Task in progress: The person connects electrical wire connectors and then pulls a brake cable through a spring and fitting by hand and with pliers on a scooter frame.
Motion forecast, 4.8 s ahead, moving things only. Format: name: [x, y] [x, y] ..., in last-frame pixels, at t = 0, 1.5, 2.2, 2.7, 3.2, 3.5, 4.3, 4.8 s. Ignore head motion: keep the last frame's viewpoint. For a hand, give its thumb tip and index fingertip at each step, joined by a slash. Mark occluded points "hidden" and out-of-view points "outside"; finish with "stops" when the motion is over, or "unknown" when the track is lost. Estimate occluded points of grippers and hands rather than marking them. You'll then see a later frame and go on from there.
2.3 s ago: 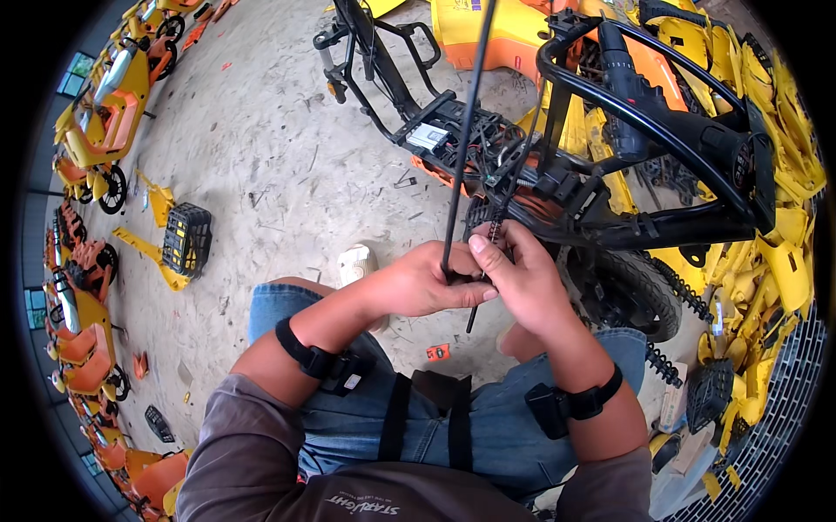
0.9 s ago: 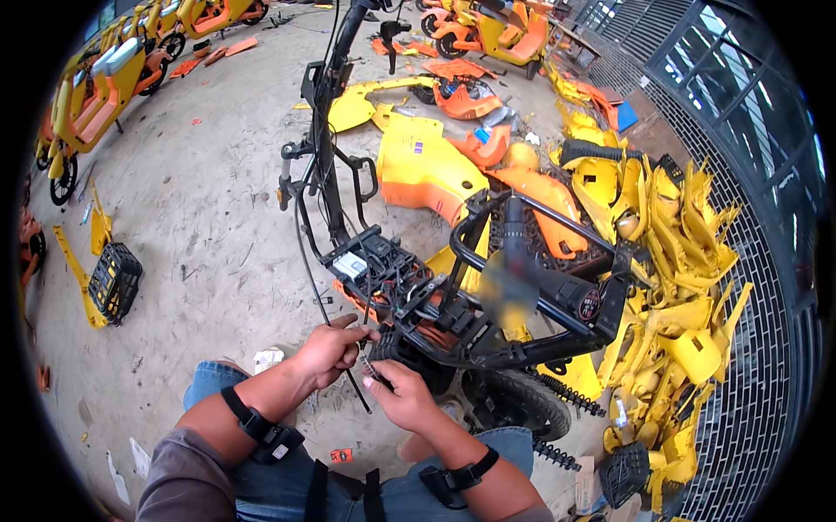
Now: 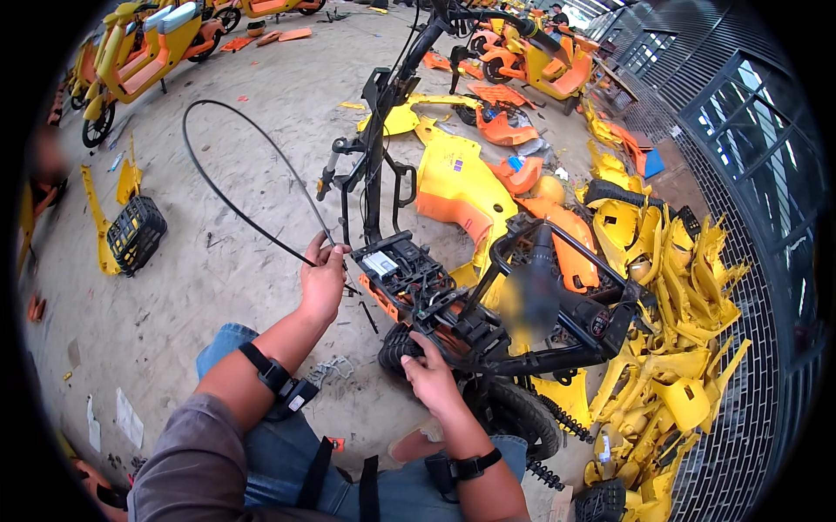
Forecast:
black brake cable: [209, 179] [318, 229] [247, 209] [252, 209] [269, 210] [244, 208] [260, 197] [273, 192]
left hand: [341, 247]/[329, 234] [394, 296]/[403, 291] [366, 271]/[357, 259] [371, 278]/[362, 264] [389, 291]/[384, 271] [394, 302]/[392, 280] [386, 291]/[386, 277] [402, 326]/[402, 310]
right hand: [405, 359]/[411, 339] [391, 371]/[379, 369] [380, 377]/[371, 382] [375, 380]/[368, 390] [401, 366]/[390, 370] [409, 373]/[404, 373] [404, 367]/[408, 381] [394, 367]/[398, 379]

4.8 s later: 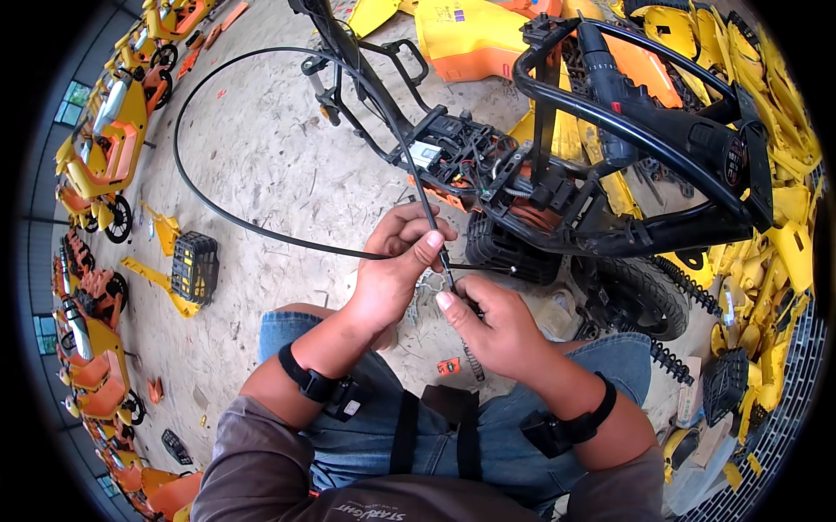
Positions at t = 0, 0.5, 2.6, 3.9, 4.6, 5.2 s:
black brake cable: [189, 183] [200, 187] [223, 174] [238, 187] [226, 193] [202, 186]
left hand: [438, 236]/[436, 211] [396, 194]/[403, 179] [413, 205]/[414, 197] [413, 206]/[424, 194] [408, 200]/[423, 201] [404, 203]/[429, 213]
right hand: [443, 300]/[460, 308] [432, 333]/[442, 291] [452, 289]/[460, 286] [444, 302]/[454, 294] [448, 307]/[457, 295] [443, 311]/[456, 297]

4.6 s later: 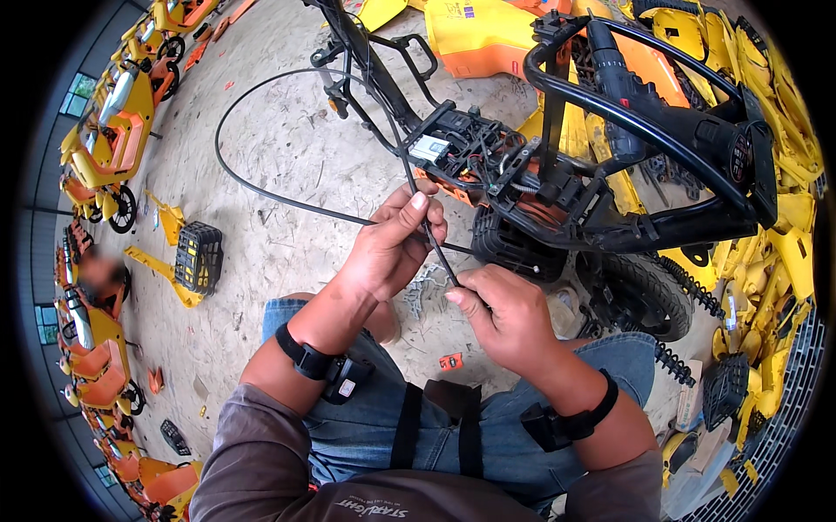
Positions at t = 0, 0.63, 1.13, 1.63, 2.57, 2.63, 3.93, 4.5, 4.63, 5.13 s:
black brake cable: [235, 176] [212, 169] [226, 164] [229, 161] [303, 170] [306, 170] [351, 167] [348, 165] [352, 165] [375, 167]
left hand: [418, 189]/[432, 191] [414, 191]/[438, 203] [415, 192]/[439, 205] [414, 192]/[438, 204] [463, 232]/[465, 243] [463, 232]/[464, 244] [461, 230]/[467, 249] [465, 233]/[464, 256] [466, 235]/[464, 256] [471, 242]/[467, 259]
right hand: [455, 297]/[464, 285] [450, 300]/[463, 287] [449, 302]/[463, 290] [445, 303]/[463, 289] [478, 281]/[475, 261] [479, 282]/[475, 263] [483, 278]/[482, 266] [483, 273]/[486, 267] [483, 273]/[486, 268] [488, 275]/[492, 272]

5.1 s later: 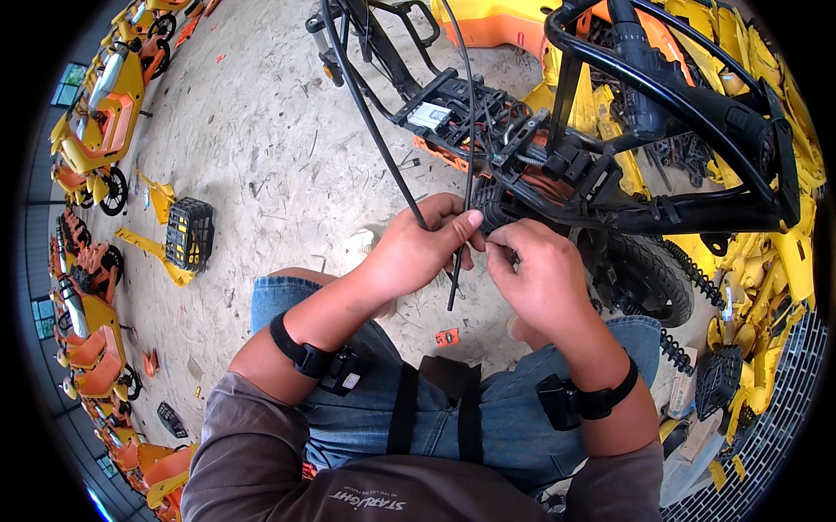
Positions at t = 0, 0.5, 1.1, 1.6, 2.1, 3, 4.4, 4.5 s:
black brake cable: [374, 130] [385, 132] [394, 131] [400, 131] [374, 127] [390, 128] [402, 122] [402, 121]
left hand: [478, 214]/[473, 232] [480, 217]/[478, 230] [482, 221]/[480, 232] [476, 216]/[476, 226] [470, 203]/[472, 219] [482, 225]/[478, 233] [486, 232]/[483, 240] [486, 232]/[483, 240]
right hand: [495, 250]/[500, 247] [499, 251]/[505, 251] [503, 251]/[510, 250] [506, 249]/[512, 245] [490, 248]/[495, 241] [493, 261]/[497, 256] [499, 268]/[500, 262] [498, 267]/[500, 262]

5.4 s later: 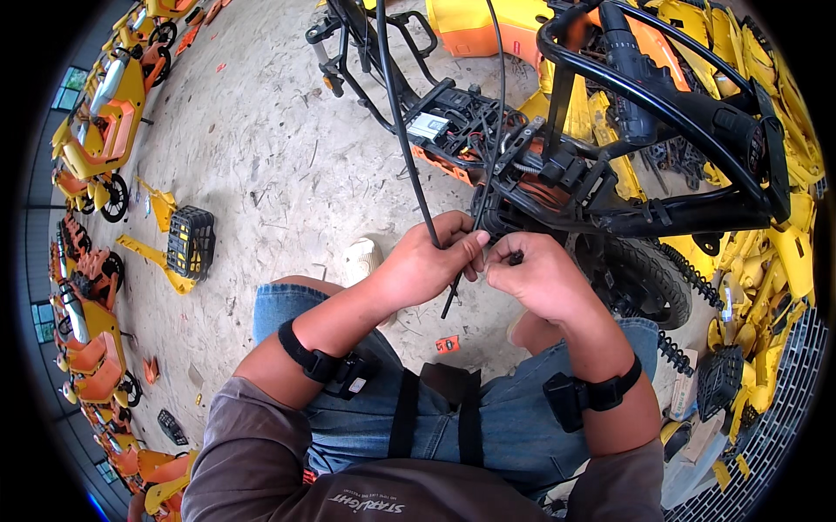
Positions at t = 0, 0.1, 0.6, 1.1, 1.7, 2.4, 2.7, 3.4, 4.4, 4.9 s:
black brake cable: [401, 130] [401, 131] [403, 131] [401, 131] [401, 131] [392, 130] [395, 129] [426, 141] [442, 141] [445, 140]
left hand: [483, 238]/[479, 247] [483, 238]/[480, 247] [484, 237]/[477, 247] [484, 234]/[477, 245] [483, 233]/[475, 242] [470, 211]/[468, 230] [465, 214]/[463, 236] [467, 234]/[463, 258] [471, 244]/[460, 269] [474, 244]/[469, 267]
right hand: [494, 275]/[494, 271] [494, 276]/[494, 271] [490, 275]/[494, 270] [492, 274]/[490, 272] [484, 275]/[489, 273] [483, 260]/[486, 253] [483, 268]/[480, 259] [474, 280]/[482, 278] [472, 292]/[481, 291] [471, 290]/[483, 290]

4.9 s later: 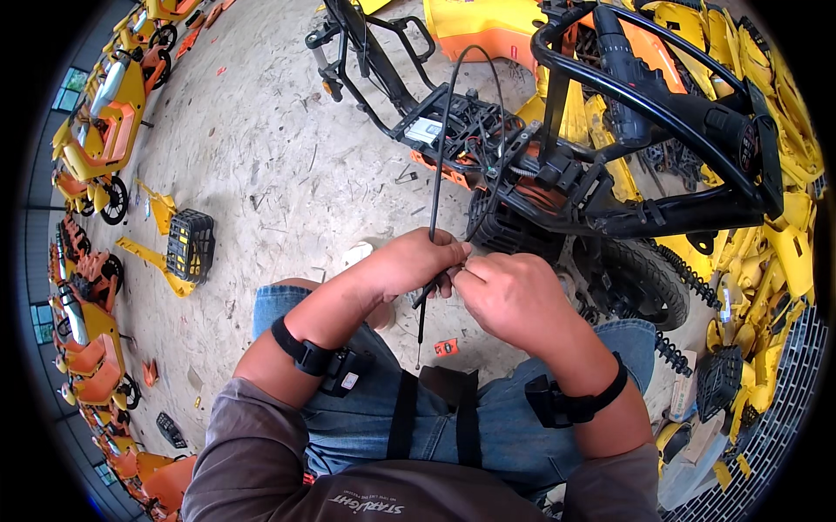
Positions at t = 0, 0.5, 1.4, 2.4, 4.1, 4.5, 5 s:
black brake cable: [441, 144] [449, 136] [475, 130] [471, 128] [440, 124] [420, 124] [418, 124]
left hand: [471, 246]/[466, 269] [471, 251]/[465, 266] [469, 254]/[466, 264] [471, 249]/[461, 264] [468, 239]/[467, 253] stops
right hand: [468, 291]/[479, 291] [468, 288]/[477, 289] [475, 289]/[476, 284] [481, 281]/[481, 276] [476, 282]/[480, 273] [477, 279]/[481, 273] [478, 280]/[486, 280]

